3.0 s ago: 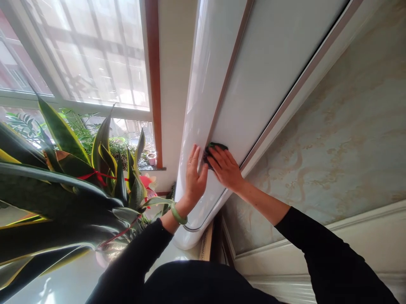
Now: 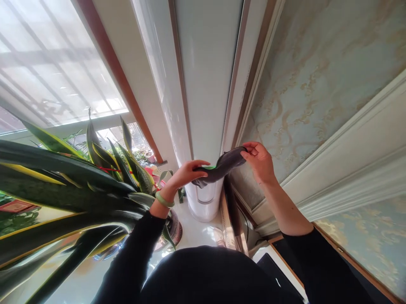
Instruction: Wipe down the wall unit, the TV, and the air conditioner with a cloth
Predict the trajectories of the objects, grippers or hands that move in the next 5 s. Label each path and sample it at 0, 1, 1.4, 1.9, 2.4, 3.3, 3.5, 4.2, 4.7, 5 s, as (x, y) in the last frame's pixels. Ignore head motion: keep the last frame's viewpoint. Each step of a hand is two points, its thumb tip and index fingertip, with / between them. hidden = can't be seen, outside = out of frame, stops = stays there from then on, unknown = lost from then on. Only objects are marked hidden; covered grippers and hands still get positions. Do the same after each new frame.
green and dark gray cleaning cloth: (219, 166) (222, 178) (215, 184) (228, 178) (236, 31) (216, 145) (234, 50) (219, 139) (211, 120) (199, 27)
left hand: (208, 172)/(209, 167) (222, 176)/(216, 180) (212, 167)/(207, 164) (236, 189)/(228, 173) (242, 56)/(236, 27) (220, 153)/(216, 141) (239, 78)/(232, 46) (220, 148)/(229, 139) (209, 126)/(213, 117) (221, 39)/outside
right hand: (240, 151)/(241, 146) (222, 193)/(217, 191) (223, 189)/(216, 187) (234, 169)/(222, 172) (250, 169)/(230, 167) (241, 180)/(226, 182) (246, 181)/(231, 183) (247, 189)/(235, 189) (244, 186)/(233, 191) (241, 157)/(232, 150)

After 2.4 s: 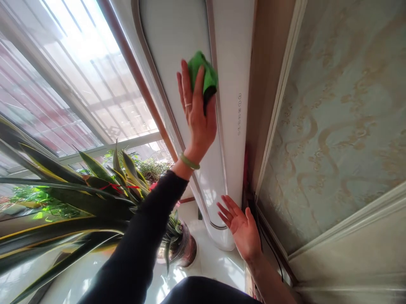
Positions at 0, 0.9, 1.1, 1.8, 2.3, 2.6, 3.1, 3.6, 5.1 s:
green and dark gray cleaning cloth: (203, 78) (221, 168) (218, 85) (224, 162) (205, 147) (181, 76) (195, 72) (203, 123) outside
left hand: (212, 96)/(206, 73) (225, 178)/(222, 164) (228, 109)/(218, 81) (224, 172)/(235, 164) (202, 153)/(208, 144) (201, 81)/(193, 50) (204, 86)/(218, 56) (206, 131)/(222, 118) (184, 33)/outside
right hand: (247, 205)/(226, 197) (247, 214)/(231, 211) (253, 217)/(236, 214) (260, 226)/(243, 222) (256, 221)/(243, 223) (239, 188)/(235, 177) (232, 183)/(226, 178) (230, 174)/(228, 166) (203, 118)/(195, 118)

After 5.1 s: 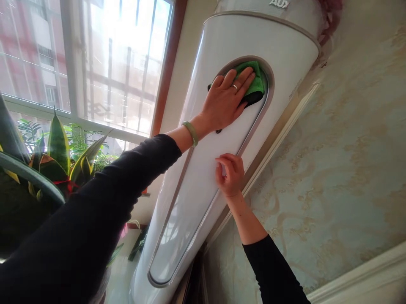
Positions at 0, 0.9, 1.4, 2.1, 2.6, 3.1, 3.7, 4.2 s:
green and dark gray cleaning cloth: (247, 82) (248, 86) (224, 112) (205, 161) (185, 206) (178, 204) (237, 89) (196, 180)
left hand: (244, 103)/(253, 75) (246, 107)/(244, 74) (223, 128)/(219, 106) (201, 172)/(198, 155) (180, 219)/(182, 203) (177, 212)/(182, 204) (191, 176)/(186, 157) (183, 181)/(182, 164)
right hand: (220, 162)/(216, 159) (220, 163)/(215, 161) (220, 164)/(216, 161) (222, 165)/(219, 163) (222, 166)/(218, 163) (192, 208)/(195, 188) (235, 103)/(232, 77) (191, 188)/(183, 173)

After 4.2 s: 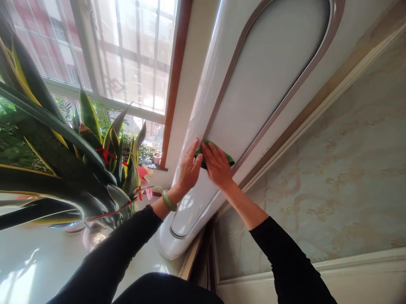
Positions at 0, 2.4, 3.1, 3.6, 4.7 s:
green and dark gray cleaning cloth: (213, 155) (264, 84) (204, 193) (198, 207) (196, 196)
left hand: (200, 154)/(199, 138) (197, 181)/(200, 171) (192, 188)/(195, 179) (195, 213)/(194, 197) (180, 216)/(177, 201)
right hand: (207, 162)/(199, 147) (264, 102)/(256, 86) (201, 195)/(196, 193) (202, 209)/(198, 202) (188, 202)/(181, 197)

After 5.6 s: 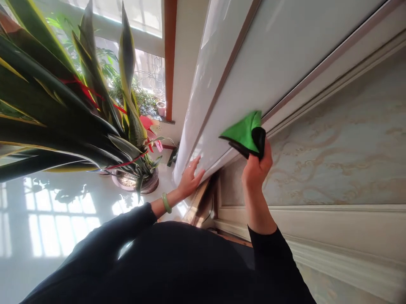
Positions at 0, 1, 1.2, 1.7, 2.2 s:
green and dark gray cleaning cloth: (246, 135) (196, 184) (201, 173) (204, 144) (189, 170)
left hand: (203, 170)/(201, 156) (187, 170)/(183, 159) (185, 167)/(182, 158) (180, 167)/(178, 158) (176, 167)/(177, 161)
right hand: (248, 150)/(251, 134) (201, 177)/(196, 173) (209, 172)/(204, 166) (197, 155)/(194, 143) (194, 166)/(189, 166)

